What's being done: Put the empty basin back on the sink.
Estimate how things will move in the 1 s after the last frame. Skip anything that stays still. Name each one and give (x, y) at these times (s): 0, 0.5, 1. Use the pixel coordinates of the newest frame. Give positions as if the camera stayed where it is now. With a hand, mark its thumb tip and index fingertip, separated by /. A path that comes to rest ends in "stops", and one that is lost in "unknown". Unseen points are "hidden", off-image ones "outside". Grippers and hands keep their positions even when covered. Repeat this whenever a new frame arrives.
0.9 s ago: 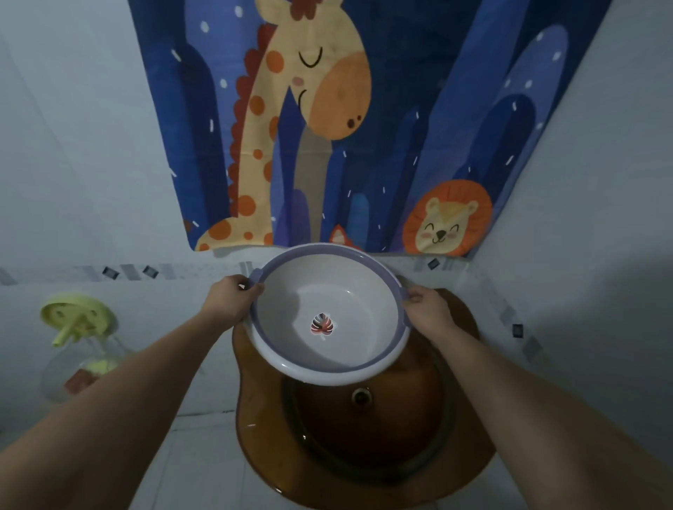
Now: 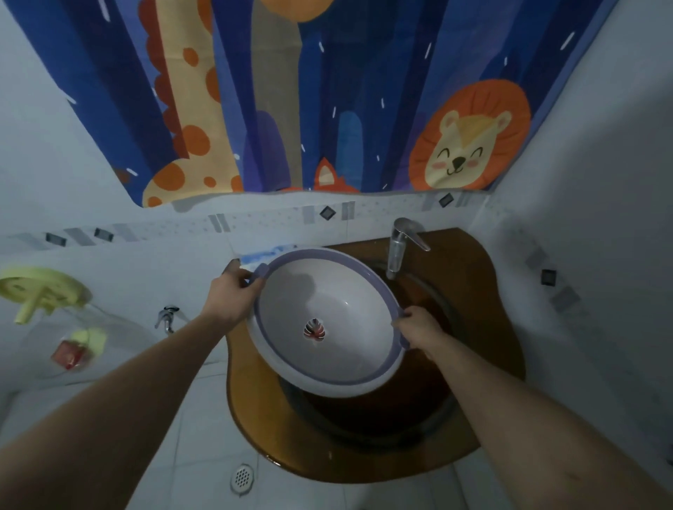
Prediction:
white plastic basin with purple rim: (326, 321) (369, 333) (373, 343)
left hand: (267, 264)/(258, 279) (307, 309)/(300, 316) (310, 331)/(307, 346)
right hand: (395, 321)/(398, 317) (434, 317)/(438, 315) (432, 323)/(436, 318)

